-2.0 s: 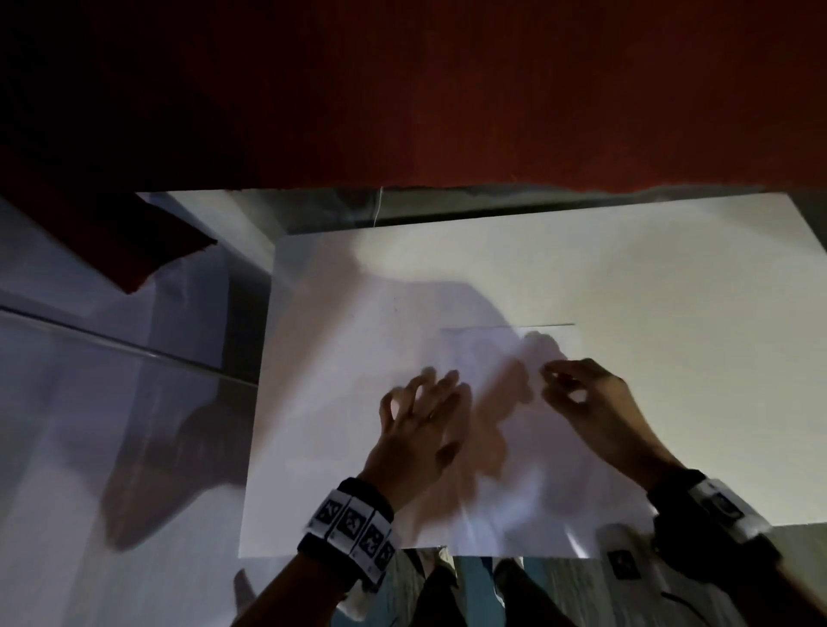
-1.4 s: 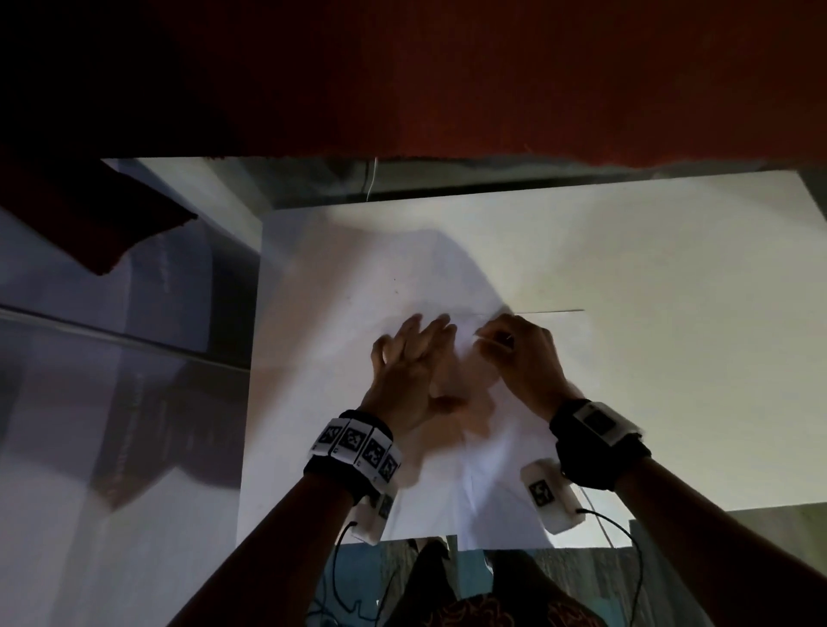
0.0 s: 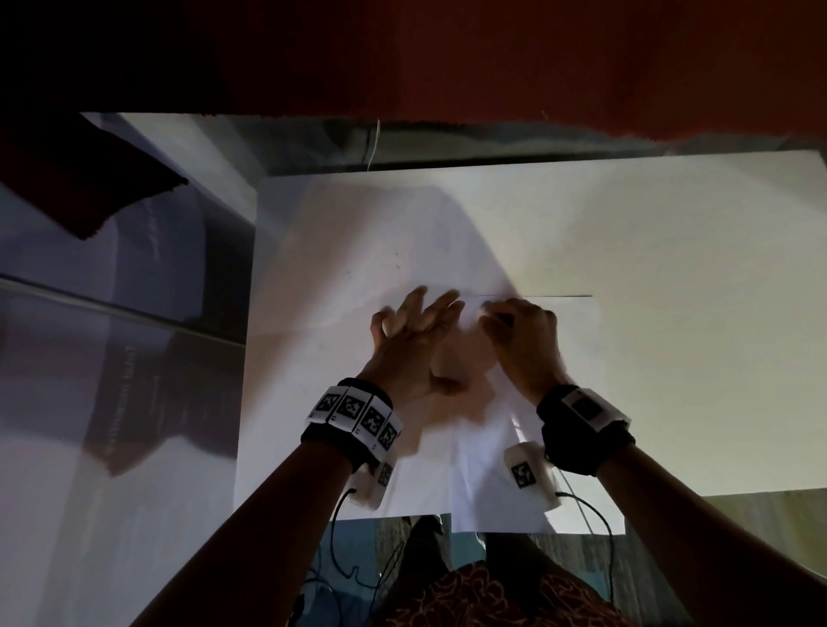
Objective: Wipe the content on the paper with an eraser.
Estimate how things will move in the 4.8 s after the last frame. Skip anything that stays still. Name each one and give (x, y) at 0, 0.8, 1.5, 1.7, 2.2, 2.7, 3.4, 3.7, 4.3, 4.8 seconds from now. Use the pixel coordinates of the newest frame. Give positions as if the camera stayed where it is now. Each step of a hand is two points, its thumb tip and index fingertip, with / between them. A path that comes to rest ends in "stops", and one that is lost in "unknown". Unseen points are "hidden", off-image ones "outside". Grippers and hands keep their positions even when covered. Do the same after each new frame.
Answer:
small white eraser: (485, 313) (460, 327) (494, 304) (482, 322) (470, 328) (473, 313) (474, 322) (472, 321) (474, 322) (471, 342)
right hand: (484, 319)/(480, 322) (470, 334)/(466, 337) (494, 303)/(505, 307) (478, 331)/(486, 321) (468, 332)/(482, 330) (473, 313)/(476, 317) (481, 326)/(473, 326) (480, 325)/(476, 330) (485, 326)/(474, 325) (477, 346)/(478, 349)

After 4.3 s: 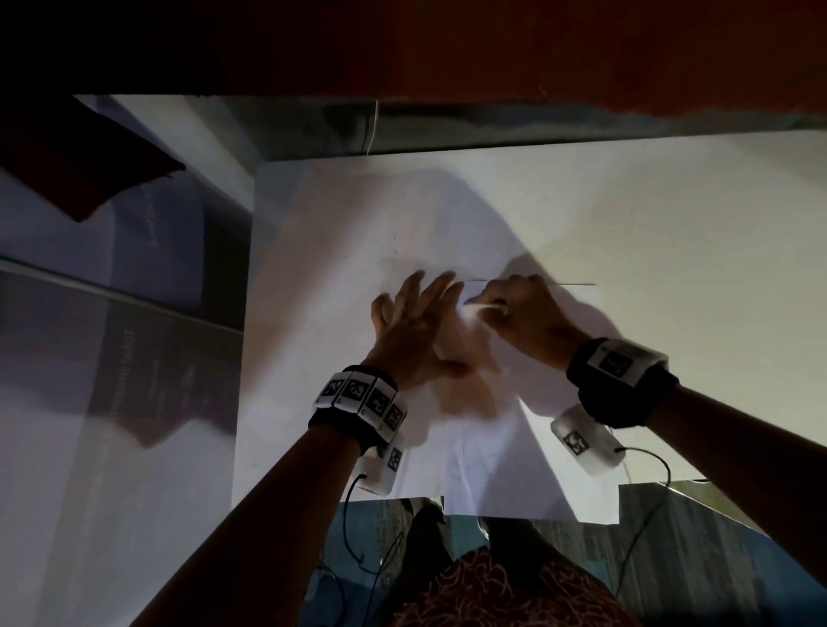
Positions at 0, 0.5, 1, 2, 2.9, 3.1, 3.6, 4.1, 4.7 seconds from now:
small white eraser: (473, 308) (470, 328) (470, 325) (483, 325) (474, 312) (468, 316) (465, 326) (473, 299) (465, 295)
right hand: (483, 311)/(473, 310) (475, 331)/(477, 335) (476, 327)/(472, 330) (496, 334)/(487, 333) (485, 321)/(477, 322) (483, 319)/(481, 327) (475, 334)/(473, 336) (478, 313)/(475, 313) (471, 303)/(479, 310)

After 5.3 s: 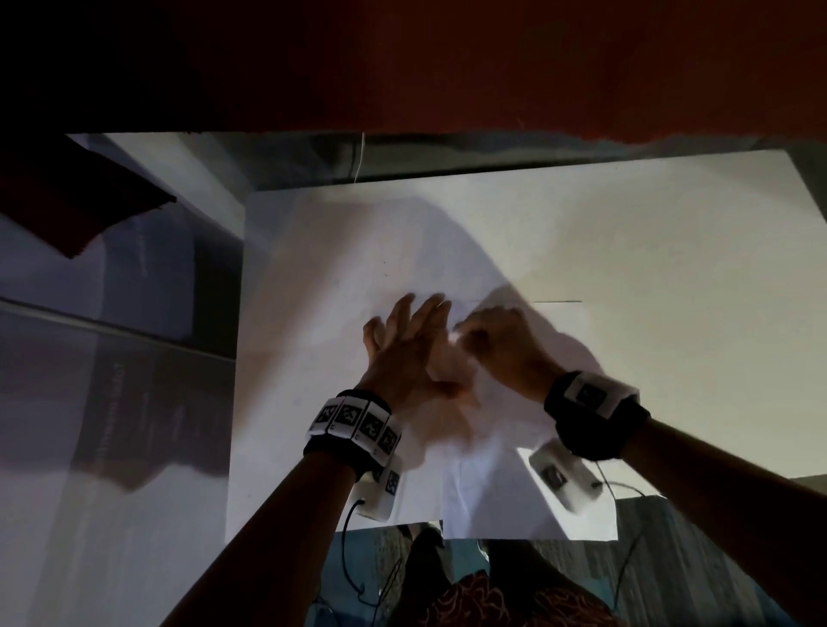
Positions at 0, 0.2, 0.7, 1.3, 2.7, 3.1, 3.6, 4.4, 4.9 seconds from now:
small white eraser: (455, 336) (457, 325) (468, 320) (477, 308) (466, 344) (480, 318) (471, 320) (469, 334) (458, 317)
right hand: (465, 336)/(459, 340) (465, 328)/(462, 332) (476, 324)/(469, 326) (479, 312)/(490, 314) (470, 349)/(473, 356) (481, 322)/(494, 331) (477, 325)/(480, 332) (472, 337)/(479, 345) (462, 323)/(469, 327)

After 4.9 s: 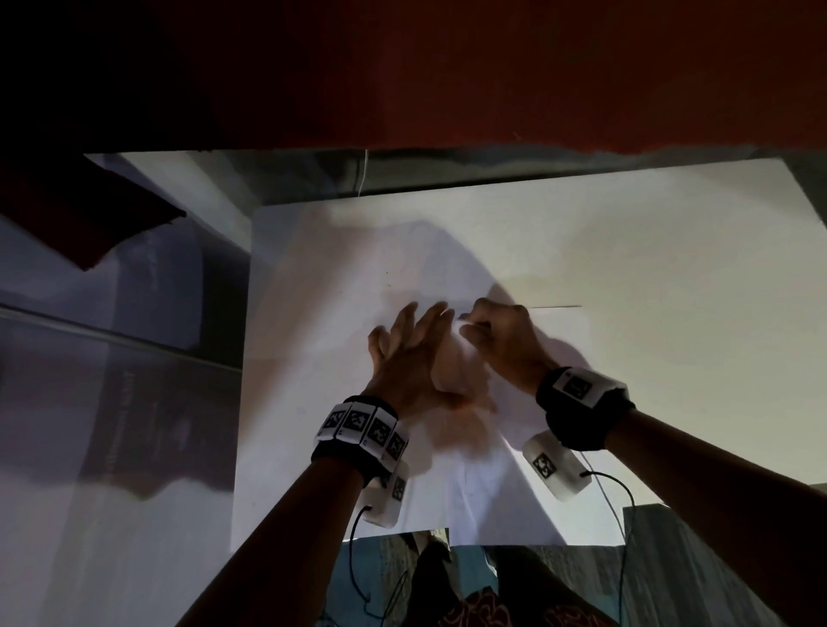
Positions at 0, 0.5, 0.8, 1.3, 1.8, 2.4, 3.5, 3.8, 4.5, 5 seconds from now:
small white eraser: (460, 324) (483, 328) (507, 329) (498, 332) (486, 342) (484, 357) (477, 372) (463, 365) (506, 320) (475, 354)
left hand: (471, 403)/(450, 310) (472, 405)/(448, 310) (471, 405)/(449, 310) (498, 391)/(480, 309) (494, 392)/(480, 308) (495, 391)/(480, 308) (491, 393)/(480, 309) (490, 392)/(480, 309) (496, 392)/(470, 303) (490, 387)/(459, 310)
right hand: (464, 331)/(471, 335) (489, 330)/(495, 338) (509, 335)/(508, 334) (498, 334)/(505, 335) (492, 348)/(495, 353) (492, 362)/(491, 365) (485, 376)/(487, 385) (476, 364)/(480, 374) (513, 324)/(514, 327) (486, 360)/(486, 369)

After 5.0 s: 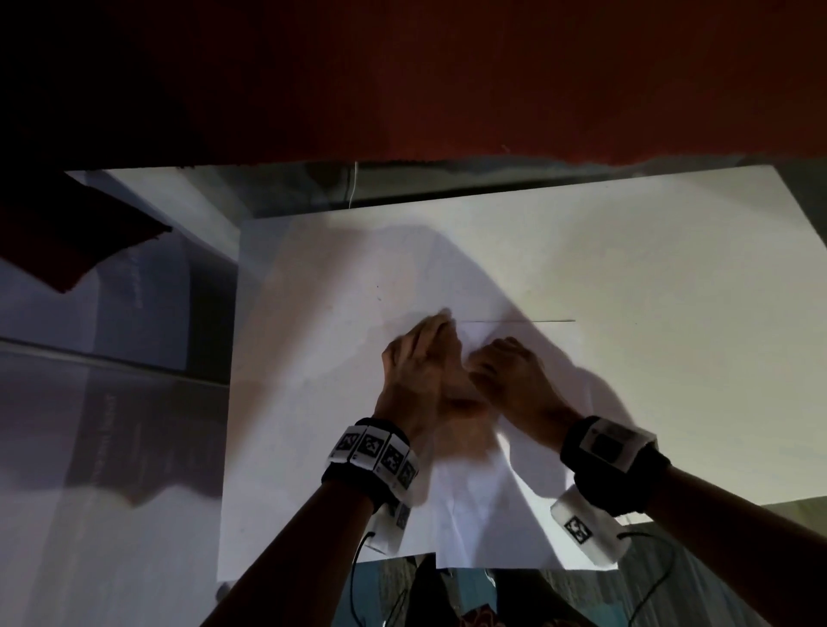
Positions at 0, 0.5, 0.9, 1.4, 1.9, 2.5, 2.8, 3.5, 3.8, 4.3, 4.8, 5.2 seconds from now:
small white eraser: (468, 367) (473, 369) (482, 354) (463, 348) (478, 330) (537, 322) (524, 339) (528, 334) (531, 340) (539, 336) (532, 330) (500, 356)
left hand: (483, 401)/(451, 322) (486, 404)/(450, 322) (483, 408)/(448, 322) (486, 406)/(452, 318) (487, 407)/(447, 315) (488, 408)/(464, 315) (508, 408)/(481, 325) (507, 407)/(484, 315) stops
right hand: (478, 373)/(479, 382) (483, 374)/(486, 381) (493, 362)/(490, 365) (471, 359)/(473, 364) (479, 340)/(483, 347) (526, 328)/(542, 336) (517, 355)/(523, 339) (528, 341)/(529, 345) (529, 348)/(535, 356) (538, 340)/(541, 349) (533, 338)/(536, 344) (509, 364)/(521, 375)

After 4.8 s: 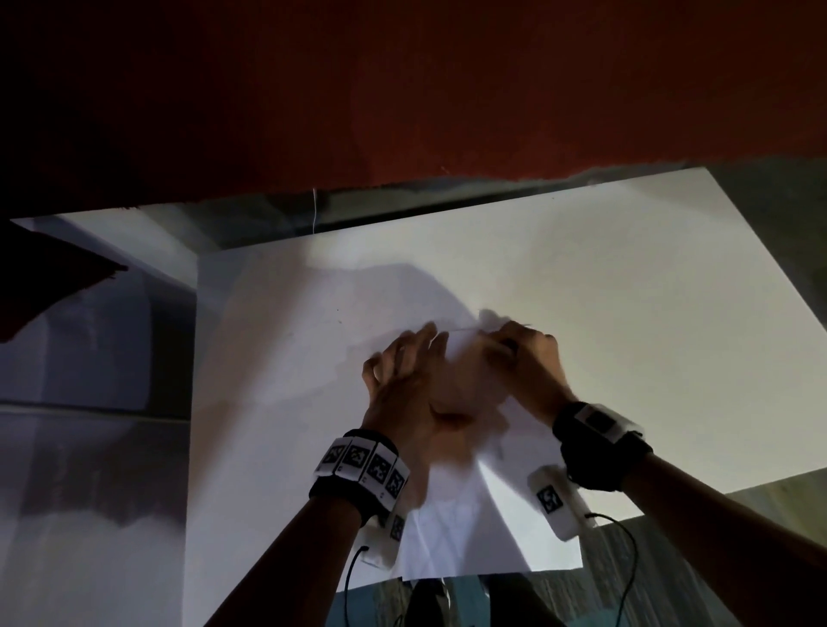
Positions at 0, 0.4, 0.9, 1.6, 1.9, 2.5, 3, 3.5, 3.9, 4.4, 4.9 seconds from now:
small white eraser: (488, 341) (459, 370) (474, 358) (461, 347) (467, 338) (449, 361) (447, 361) (455, 357) (494, 351) (505, 352) (502, 351)
right hand: (490, 349)/(493, 355) (469, 377)/(479, 387) (472, 368)/(481, 375) (466, 354)/(466, 358) (471, 350)/(469, 348) (457, 360)/(462, 369) (453, 363)/(464, 373) (463, 360)/(465, 367) (493, 355)/(494, 361) (504, 354)/(508, 366) (507, 354)/(504, 357)

